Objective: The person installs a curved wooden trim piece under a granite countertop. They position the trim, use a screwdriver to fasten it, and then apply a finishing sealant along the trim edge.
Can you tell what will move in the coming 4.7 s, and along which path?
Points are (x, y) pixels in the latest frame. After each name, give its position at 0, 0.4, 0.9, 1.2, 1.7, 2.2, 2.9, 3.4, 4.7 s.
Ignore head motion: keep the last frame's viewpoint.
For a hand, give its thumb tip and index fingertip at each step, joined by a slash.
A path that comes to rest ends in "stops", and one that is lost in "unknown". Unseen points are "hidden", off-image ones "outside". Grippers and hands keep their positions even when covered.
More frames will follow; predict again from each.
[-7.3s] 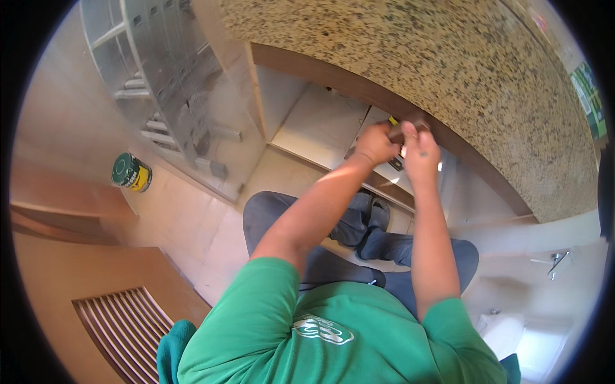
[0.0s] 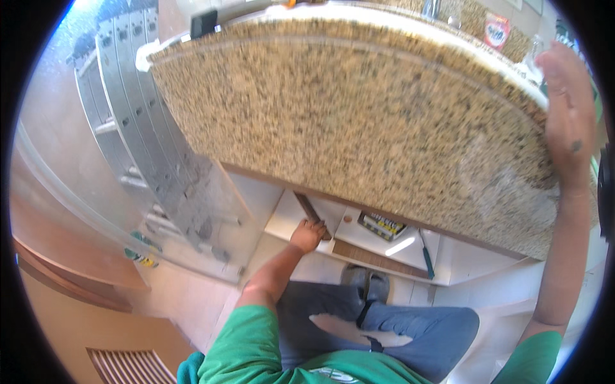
left hand: (319, 237)/(324, 227) (318, 240)/(319, 228) (326, 277)/(323, 273) (332, 272)/(319, 275) (254, 159)/(260, 158) (285, 173)/(287, 172) (282, 173)/(286, 171) (278, 181)/(282, 182) (326, 262)/(324, 264)
right hand: (549, 64)/(545, 55) (549, 58)/(553, 63) (571, 124)/(567, 122) (453, 291)/(463, 296) (465, 308)/(471, 303) (466, 308)/(470, 306) (465, 308)/(470, 307) (465, 308)/(469, 306) (404, 290)/(415, 301)

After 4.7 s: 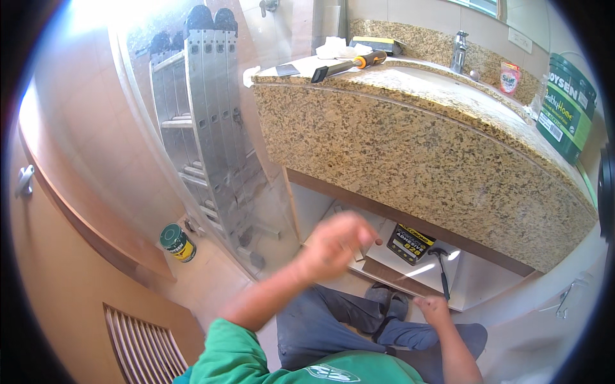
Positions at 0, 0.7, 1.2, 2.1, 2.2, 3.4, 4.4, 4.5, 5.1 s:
chisel with black and yellow handle: (357, 62) (360, 60) (345, 38) (421, 321) (424, 323) (447, 333) (416, 332) (418, 330) (396, 315)
left hand: (369, 238)/(367, 241) (333, 68)/(326, 66) (307, 45)/(306, 45) (407, 296)/(415, 290) (412, 296)/(422, 288) (381, 155)/(376, 145) (329, 226)/(334, 233) (345, 255)/(349, 267) (383, 276)/(388, 273)
right hand: (417, 301)/(425, 313) (407, 331)/(413, 329) (407, 330)/(412, 329) (407, 331)/(401, 322) (410, 331)/(404, 324) (441, 340)/(435, 345) (408, 340)/(407, 332) (408, 337)/(407, 327) (386, 329)/(393, 315)

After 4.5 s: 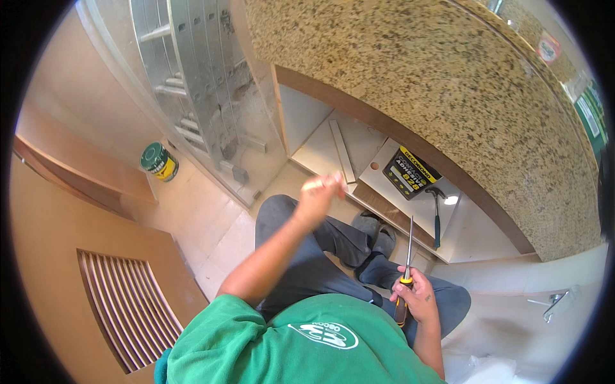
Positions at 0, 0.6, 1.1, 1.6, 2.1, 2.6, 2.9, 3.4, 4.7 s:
chisel with black and yellow handle: (406, 277) (387, 257) (386, 254) (407, 248) (392, 249) (401, 257) (408, 245) (402, 229) (383, 226)
left hand: (337, 175)/(340, 191) (381, 209)/(386, 206) (363, 208)/(366, 206) (275, 239)/(258, 237) (255, 296)/(263, 299) (247, 315)/(253, 318) (246, 321)/(253, 326) (250, 308)/(251, 306) (289, 80)/(298, 77)
right hand: (396, 284)/(396, 272) (375, 273)/(384, 256) (371, 278)/(376, 272) (393, 266)/(398, 266) (382, 269)/(387, 271) (391, 278)/(394, 277) (397, 268)/(402, 270) (393, 253)/(399, 255) (381, 240)/(381, 247)

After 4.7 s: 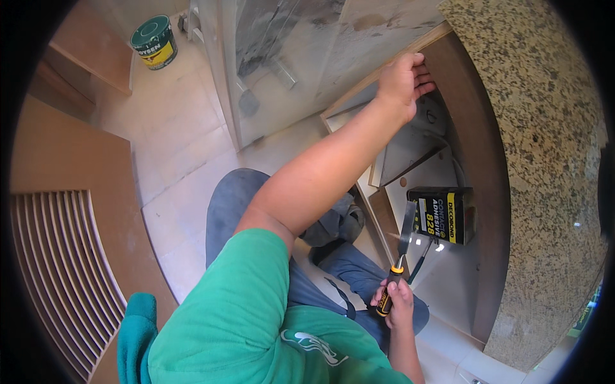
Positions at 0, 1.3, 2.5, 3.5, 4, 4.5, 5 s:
chisel with black and yellow handle: (398, 267) (409, 256) (447, 215) (445, 204) stops
left hand: (417, 53)/(425, 58) (430, 73)/(432, 60) (440, 121)/(449, 118) (455, 162)/(455, 174) (450, 162)/(450, 176) (452, 165)/(453, 175) (450, 160)/(455, 172)
right hand: (392, 283)/(384, 285) (401, 271)/(395, 270) (431, 239)/(435, 230) (427, 225)/(435, 218) (418, 225)/(425, 218) (431, 219)/(425, 224) (435, 217)/(426, 223)

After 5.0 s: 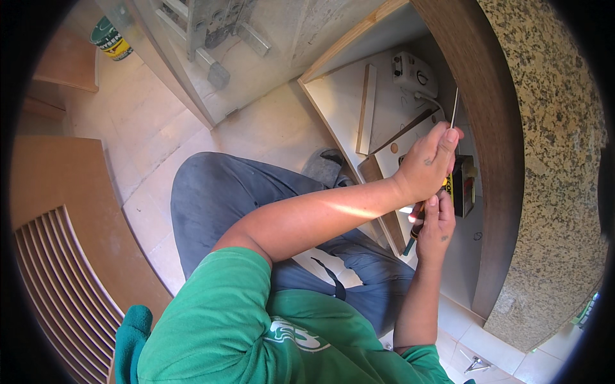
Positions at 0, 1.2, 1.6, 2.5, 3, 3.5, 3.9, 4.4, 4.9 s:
chisel with black and yellow handle: (443, 183) (444, 176) (443, 183) (445, 182) (443, 171) (443, 168) (442, 177) (442, 177) (441, 169)
right hand: (433, 193)/(423, 198) (438, 188)/(429, 182) (438, 191)/(427, 186) (440, 190)/(430, 185) (441, 183)/(429, 182) (439, 179)/(427, 181) (439, 186)/(426, 183) (439, 186)/(427, 184) (439, 177)/(426, 176)

